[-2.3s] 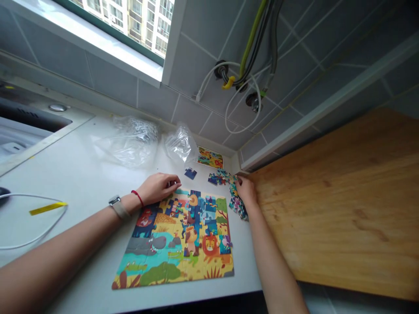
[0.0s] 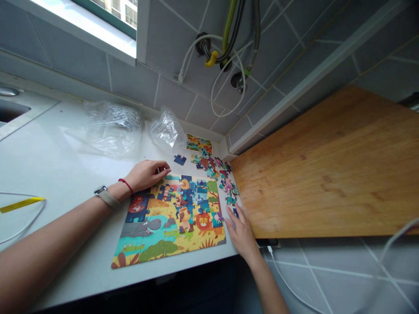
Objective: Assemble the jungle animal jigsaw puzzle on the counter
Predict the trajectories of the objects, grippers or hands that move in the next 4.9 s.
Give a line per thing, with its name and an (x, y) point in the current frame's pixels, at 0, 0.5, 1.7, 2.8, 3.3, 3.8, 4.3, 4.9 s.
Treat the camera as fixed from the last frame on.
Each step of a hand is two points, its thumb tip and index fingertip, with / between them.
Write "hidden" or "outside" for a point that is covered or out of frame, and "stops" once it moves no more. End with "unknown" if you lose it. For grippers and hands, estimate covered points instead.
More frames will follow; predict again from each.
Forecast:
teal puzzle piece: (230, 201) (228, 203) (228, 211) (228, 217) stops
pile of loose puzzle pieces: (218, 170) (218, 170) (218, 170) (215, 167) (213, 166) (209, 162) (202, 161) (204, 160)
right hand: (226, 220)/(226, 208) (225, 220)/(224, 207) (222, 210)/(224, 196) (221, 172)/(222, 167) (220, 171)/(222, 166) (206, 170)/(207, 165) (207, 174)/(208, 166) (217, 168)/(217, 165)

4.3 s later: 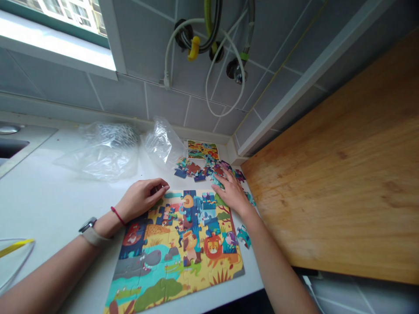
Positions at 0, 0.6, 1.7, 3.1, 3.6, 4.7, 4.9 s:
pile of loose puzzle pieces: (206, 170) (207, 170) (221, 173) (221, 172) (223, 172) (202, 171) (203, 167)
left hand: (169, 188)/(166, 192) (171, 188)/(166, 193) (214, 175)/(216, 166) (217, 173)/(224, 167) (211, 171)/(216, 164) (216, 223)/(219, 216) (222, 199)/(221, 188)
right hand: (214, 184)/(214, 174) (225, 176)/(225, 172) (235, 174)/(235, 160) (221, 184)/(216, 180) (213, 187)/(208, 179) (228, 176)/(226, 167) (229, 176)/(228, 167)

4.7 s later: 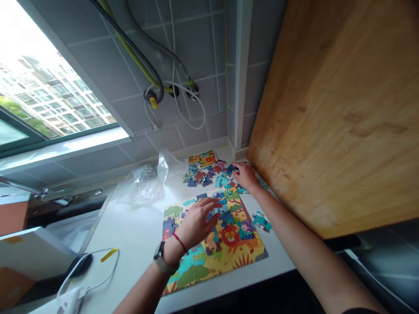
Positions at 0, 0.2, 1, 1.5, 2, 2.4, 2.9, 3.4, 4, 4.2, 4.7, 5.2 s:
dark blue corner puzzle piece: (232, 169) (232, 168) (236, 166) (236, 180) (234, 194) (234, 195) (233, 191) stops
left hand: (220, 213)/(224, 208) (229, 193)/(227, 184) (222, 183)/(223, 177) (201, 178)/(202, 176) (195, 217)/(202, 215) (191, 214)/(197, 214) (191, 216)/(197, 216) (191, 216)/(197, 216) (191, 216)/(197, 217) stops
right hand: (234, 171)/(230, 164) (235, 171)/(232, 163) (238, 167)/(235, 158) (232, 186)/(233, 185) (232, 189)/(235, 189) (237, 201)/(229, 191) (231, 196)/(229, 187) (231, 195)/(230, 187) (228, 187)/(227, 181) (229, 175)/(231, 174) (256, 146)/(258, 160) (243, 157)/(249, 167)

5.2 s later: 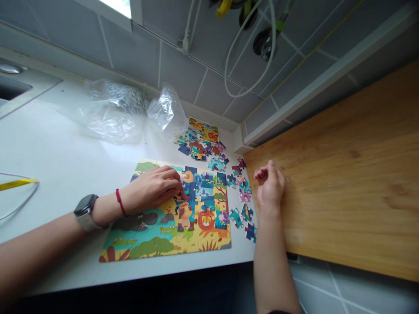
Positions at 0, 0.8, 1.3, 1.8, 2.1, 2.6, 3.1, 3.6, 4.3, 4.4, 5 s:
blue puzzle piece with yellow streaks: (247, 213) (247, 215) (233, 193) (203, 175) (203, 174) (203, 175) (204, 176) (211, 175) (213, 180) stops
left hand: (180, 189)/(182, 193) (180, 192)/(182, 191) (180, 194)/(183, 191) (184, 191)/(186, 188) (192, 178)/(193, 178) (188, 181)/(196, 176) (186, 184)/(195, 181) stops
right hand: (271, 160)/(263, 171) (247, 224)/(248, 210) (232, 196)/(236, 189) (202, 175)/(201, 169) (203, 174)/(200, 167) (208, 187)/(207, 172) (208, 186)/(207, 170) (218, 175)/(214, 171) (215, 171)/(213, 168) stops

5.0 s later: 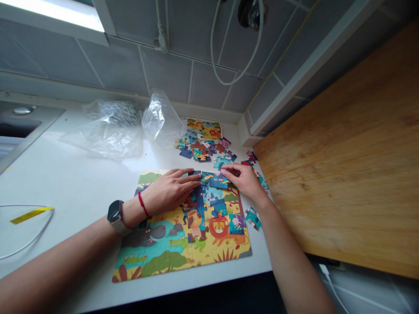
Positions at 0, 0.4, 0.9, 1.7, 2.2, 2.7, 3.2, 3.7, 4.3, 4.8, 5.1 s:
blue puzzle piece with yellow streaks: (221, 181) (225, 172) (220, 175) (220, 180) (218, 179) (215, 179) (212, 180) stops
left hand: (192, 189)/(201, 186) (192, 190)/(201, 186) (192, 189)/(201, 186) (192, 190)/(201, 186) (193, 189)/(201, 186) (192, 189)/(200, 185) (189, 192)/(199, 189) (195, 194)/(198, 187) (206, 183)/(209, 182) (206, 185)/(215, 172) (203, 183)/(213, 172)
right hand: (221, 171)/(220, 169) (228, 168)/(227, 163) (219, 180)/(216, 168) (219, 172)/(224, 171) (221, 170)/(226, 170) (218, 172)/(225, 171) (211, 187)/(209, 175) (233, 163)/(229, 161) (231, 180)/(224, 172) (227, 178)/(222, 169) (213, 192)/(212, 176)

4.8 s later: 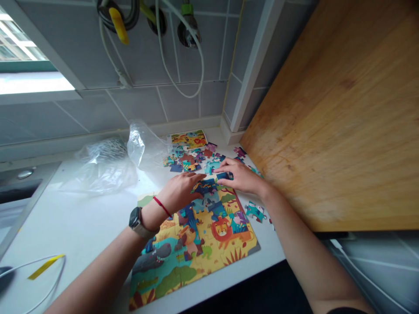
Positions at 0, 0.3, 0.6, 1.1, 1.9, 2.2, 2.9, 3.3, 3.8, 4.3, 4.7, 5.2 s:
left hand: (201, 193)/(206, 177) (197, 192)/(204, 178) (199, 193)/(205, 180) (200, 193)/(202, 191) (198, 190)/(201, 184) (199, 189)/(202, 186) (200, 189)/(203, 188) (200, 189)/(203, 189) (200, 189)/(203, 189) (200, 189)/(203, 189) (200, 187)/(203, 188) (195, 191)/(199, 175)
right hand: (218, 181)/(211, 173) (210, 197)/(205, 183) (209, 196)/(204, 182) (209, 195)/(204, 182) (207, 192)/(205, 182) (222, 184)/(217, 174) (220, 184)/(215, 177) (220, 184)/(213, 177) (222, 184)/(212, 175) (222, 186)/(213, 174) (223, 158)/(225, 167) (220, 160)/(223, 167)

